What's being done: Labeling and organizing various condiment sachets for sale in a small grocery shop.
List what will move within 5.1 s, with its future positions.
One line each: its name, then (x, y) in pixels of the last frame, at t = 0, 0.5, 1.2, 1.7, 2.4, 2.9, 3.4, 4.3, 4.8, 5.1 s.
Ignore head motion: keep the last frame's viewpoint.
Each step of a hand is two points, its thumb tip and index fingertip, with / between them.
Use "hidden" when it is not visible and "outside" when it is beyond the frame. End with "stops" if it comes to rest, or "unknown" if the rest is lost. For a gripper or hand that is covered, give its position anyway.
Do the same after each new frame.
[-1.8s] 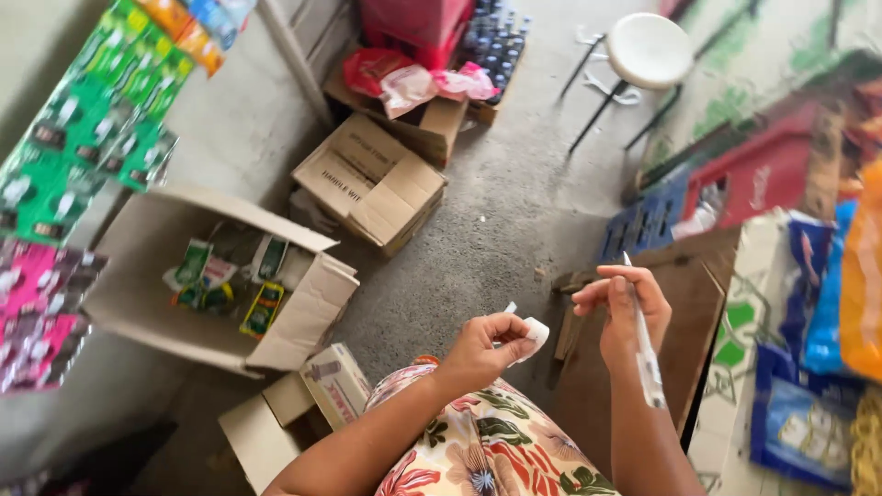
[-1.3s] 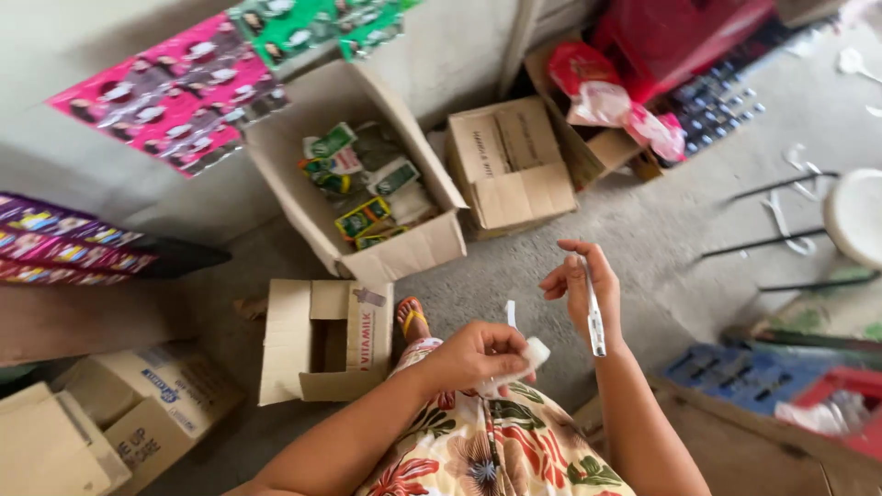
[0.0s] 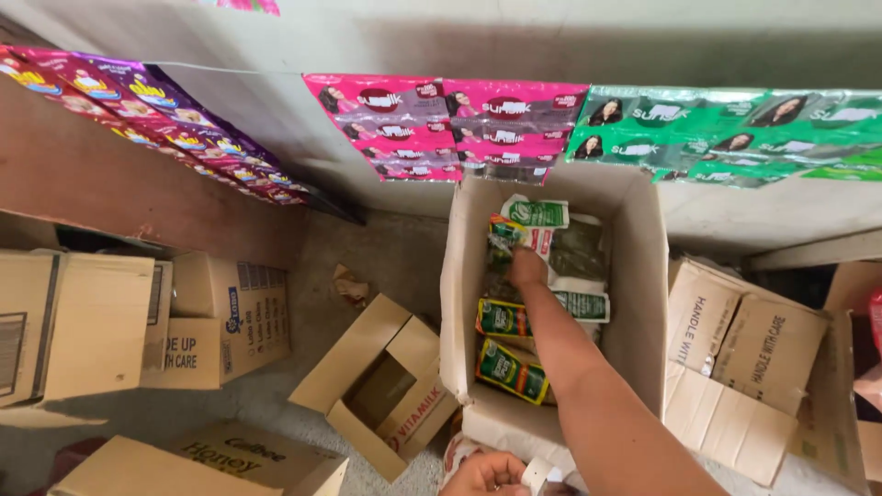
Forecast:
clear ballpoint pen: hidden hidden (559, 306) hidden hidden hidden hidden hidden (545, 279) (535, 330)
white price label strip: (535, 475) (530, 465) (489, 433) (411, 399) (426, 405) (424, 404) (442, 421) (380, 409) (371, 407) (395, 406)
larger green-yellow Datu Puti sachet: (504, 238) (508, 238) (488, 367) (442, 413) (452, 418) (444, 402) (465, 346) (414, 434) (397, 413) (433, 380)
small green-yellow Datu Puti sachet: (503, 318) (503, 318) (503, 318) (497, 316) (552, 301) (539, 311) (473, 426) outside (382, 478) (412, 463)
small green-yellow Datu Puti sachet: (511, 372) (511, 372) (511, 372) (511, 372) (511, 372) (511, 372) (514, 374) (518, 377) (532, 325) (498, 411)
dark green and white sachet: (580, 306) (580, 306) (580, 306) (580, 306) (568, 285) (544, 281) (409, 380) outside (382, 488) (416, 464)
left hand: (523, 490)/(525, 484) (518, 481)/(523, 474) (472, 382)/(484, 360) (411, 426)/(426, 411) (422, 432)/(430, 426) (424, 413)/(446, 382) (447, 428)/(455, 407) (377, 472)/(400, 421) (358, 447)/(403, 379) (393, 426)/(433, 367)
right hand: (509, 271)/(513, 251) (503, 269)/(519, 252) (528, 350)/(529, 357) (506, 317)/(515, 296) (577, 320)/(583, 295) (545, 319)/(546, 308) (462, 422)/(488, 382) (519, 364)/(521, 345) (524, 327)/(532, 310) (489, 389)/(493, 370)

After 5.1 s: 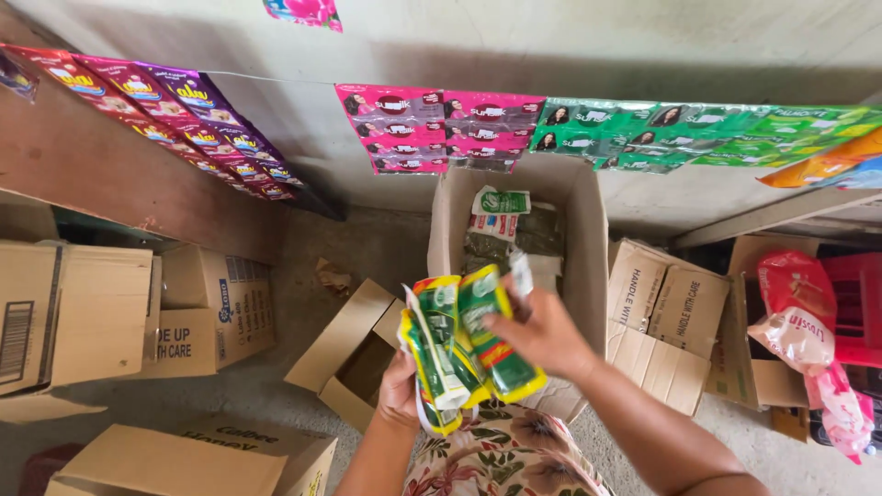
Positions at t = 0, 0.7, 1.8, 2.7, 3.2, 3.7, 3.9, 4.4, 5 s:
clear ballpoint pen: (521, 273) (533, 273) hidden outside outside outside outside outside outside
white price label strip: (408, 344) (423, 334) hidden (559, 457) outside outside outside outside outside
larger green-yellow Datu Puti sachet: (441, 317) (457, 357) hidden outside outside outside outside outside outside
small green-yellow Datu Puti sachet: (430, 379) (437, 399) hidden outside outside outside outside outside outside
small green-yellow Datu Puti sachet: (496, 335) (492, 392) hidden outside outside outside outside outside outside
dark green and white sachet: (441, 365) (451, 384) hidden outside outside outside outside outside outside
white-green Silver Swan vinegar pouch: (502, 203) (502, 203) (484, 224) outside outside outside outside outside outside
left hand: (410, 357)/(436, 314) (423, 376)/(447, 327) unknown
right hand: (487, 322)/(488, 308) (500, 279)/(493, 281) (503, 243)/(504, 239) outside outside outside outside outside outside

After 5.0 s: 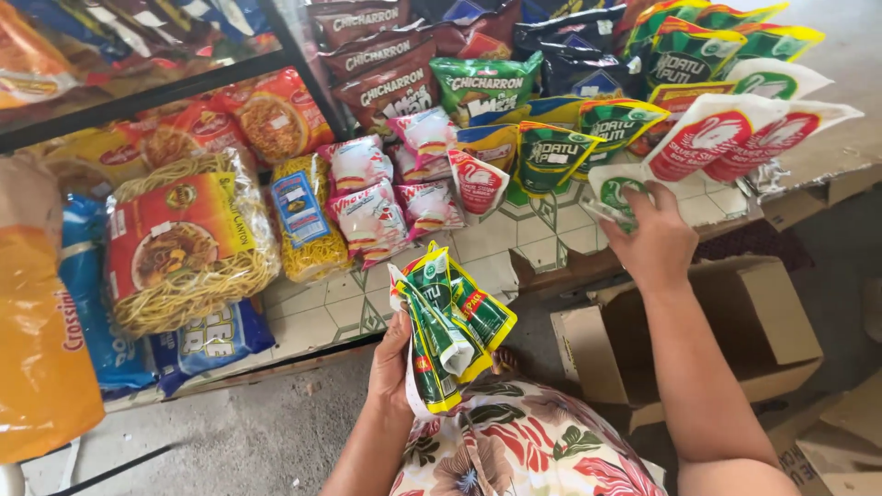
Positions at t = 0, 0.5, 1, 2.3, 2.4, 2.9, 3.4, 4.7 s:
clear ballpoint pen: (606, 216) (629, 265) (641, 278) (468, 362) (471, 362) (482, 345) (474, 370) (563, 271)
white price label strip: (412, 379) (432, 370) (444, 368) (422, 327) (421, 326) (383, 357) (364, 359) (450, 330)
larger green-yellow Datu Puti sachet: (436, 292) (447, 281) (452, 278) (456, 295) (456, 294) (442, 284) (436, 289) (523, 247)
small green-yellow Datu Puti sachet: (431, 361) (450, 346) (458, 341) (392, 294) (390, 294) (355, 334) (335, 333) (324, 327)
small green-yellow Datu Puti sachet: (481, 307) (495, 289) (498, 290) (471, 296) (469, 298) (379, 300) (453, 307) (438, 290)
dark green and white sachet: (442, 335) (466, 314) (475, 309) (431, 300) (426, 298) (377, 319) stops
white-green Silver Swan vinegar pouch: (622, 194) (630, 212) stops
left hand: (403, 314)/(415, 294) (421, 300)/(430, 286) (428, 295)/(434, 285) (409, 316)/(408, 317) (405, 316)/(404, 319) (367, 353)/(364, 349) (351, 362)/(345, 356) (440, 328)/(443, 308)
right hand: (603, 222)/(623, 192) (641, 274)/(636, 228) (640, 274)/(643, 230) (482, 351)/(450, 295) (482, 345)/(455, 291) (485, 326)/(460, 295) (476, 335)/(455, 308) (579, 264)/(564, 249)

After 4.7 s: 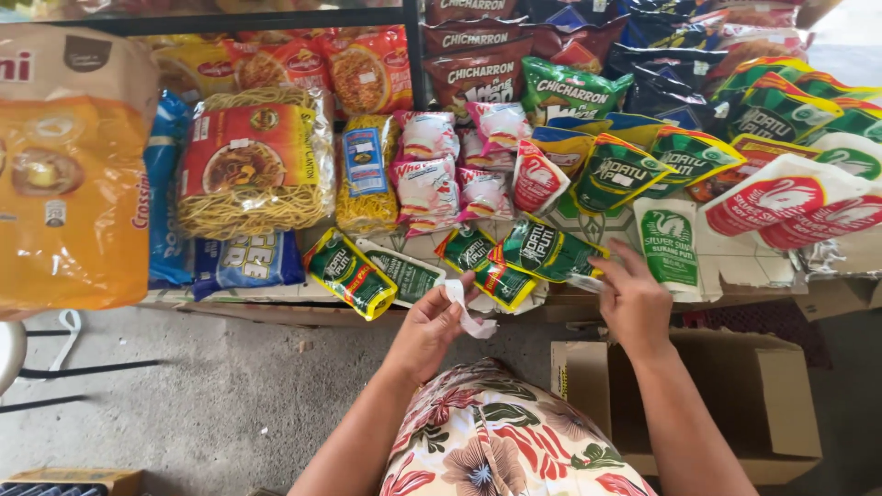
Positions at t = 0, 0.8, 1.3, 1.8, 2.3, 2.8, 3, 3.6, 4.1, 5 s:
clear ballpoint pen: (587, 282) (528, 350) (547, 322) (575, 305) (622, 266) (569, 263) (583, 275) (599, 277) (588, 271) (555, 282)
white price label strip: (464, 309) (470, 311) (477, 311) (497, 301) (504, 291) (495, 287) (506, 293) (516, 294) (507, 278) (468, 261)
left hand: (456, 304)/(463, 287) (469, 313)/(472, 313) (479, 311)/(470, 290) (502, 312)/(497, 272) (512, 302)/(493, 258) (502, 298)/(486, 248) (510, 304)/(494, 269) (519, 302)/(520, 291) (512, 296)/(496, 252) (460, 250)/(423, 207)
right hand: (604, 280)/(594, 261) (513, 325)/(510, 312) (491, 333)/(491, 326) (527, 322)/(520, 318) (573, 287)/(565, 282) (512, 288)/(510, 279) (519, 293)/(519, 283) (533, 291)/(534, 273) (527, 295)/(523, 275) (508, 310)/(504, 303)

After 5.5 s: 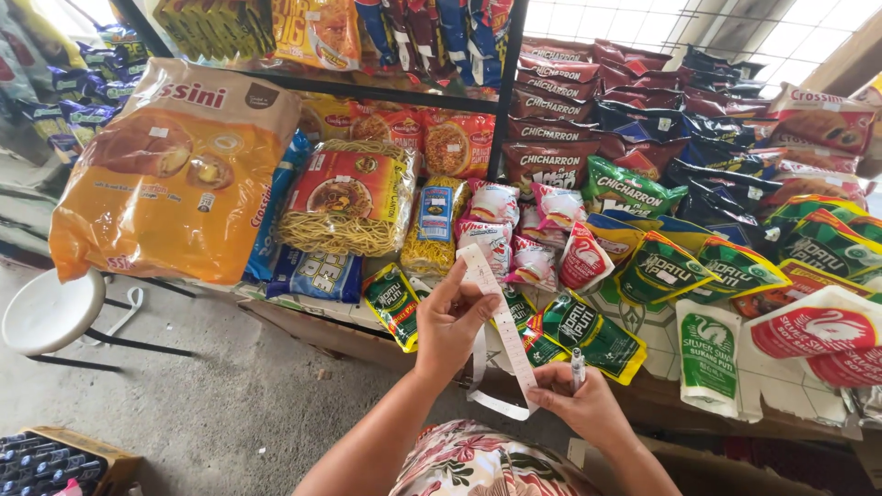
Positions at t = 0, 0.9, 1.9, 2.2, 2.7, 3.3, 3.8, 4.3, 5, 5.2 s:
clear ballpoint pen: (577, 369) (667, 423) (681, 425) (716, 432) (714, 409) (841, 330) (871, 345) (716, 404) (690, 408) (702, 398)
white price label strip: (502, 320) (524, 326) (512, 340) (556, 402) (680, 398) (680, 343) (680, 335) (649, 396) (623, 388) (624, 389)
left hand: (495, 304)/(468, 257) (462, 263)/(446, 250) (443, 281)/(432, 267) (493, 317)/(473, 316) (691, 405)/(690, 392) (629, 359)/(626, 354) (651, 378)/(665, 330) (644, 412)/(641, 395) (618, 397)/(629, 382) (620, 398)/(631, 384)
right hand: (532, 394)/(529, 385) (635, 433)/(635, 431) (634, 422)/(637, 409) (678, 430)/(678, 421) (710, 418)/(716, 406) (755, 332)/(753, 331) (777, 323)/(777, 308) (651, 408)/(657, 411) (683, 409)/(702, 375) (690, 403)/(701, 380)

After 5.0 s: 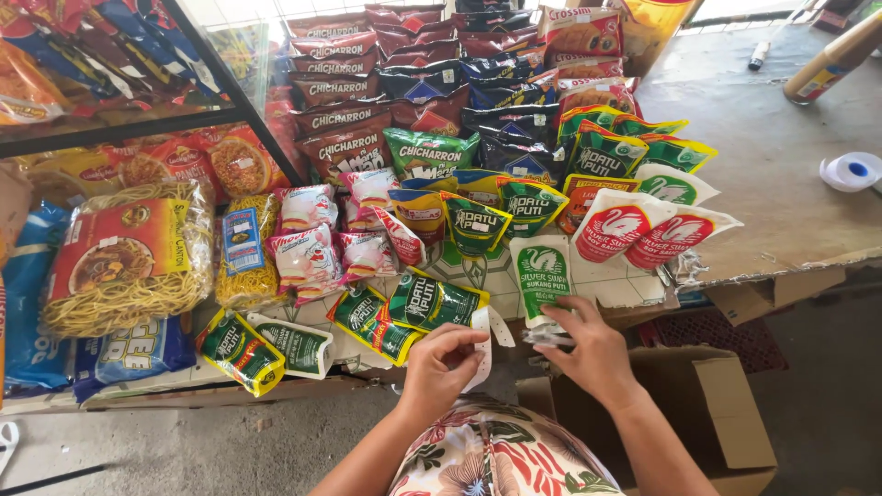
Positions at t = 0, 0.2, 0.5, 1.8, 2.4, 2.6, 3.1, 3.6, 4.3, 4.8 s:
clear ballpoint pen: (547, 338) (557, 324) (563, 324) (594, 339) (571, 292) (560, 286) (726, 306) (622, 352) (576, 389) (569, 384)
white price label strip: (481, 344) (482, 345) (488, 344) (546, 319) (499, 290) (486, 289) (438, 314) (490, 316) (477, 312) (480, 325)
left hand: (479, 355)/(484, 337) (482, 355)/(486, 339) (485, 358)/(491, 341) (545, 350)/(555, 325) (499, 307)/(500, 293) (485, 304)/(486, 290) (439, 316)/(444, 312) (488, 318)/(499, 307) (478, 323)/(487, 308) (484, 332)/(494, 320)
right hand: (542, 341)/(549, 304) (549, 332)/(551, 308) (552, 322)/(555, 309) (551, 342)/(550, 342) (512, 301)/(511, 300) (501, 302)/(498, 300) (731, 271)/(661, 261) (554, 324)/(554, 319) (511, 351)/(513, 341) (505, 345)/(506, 338)

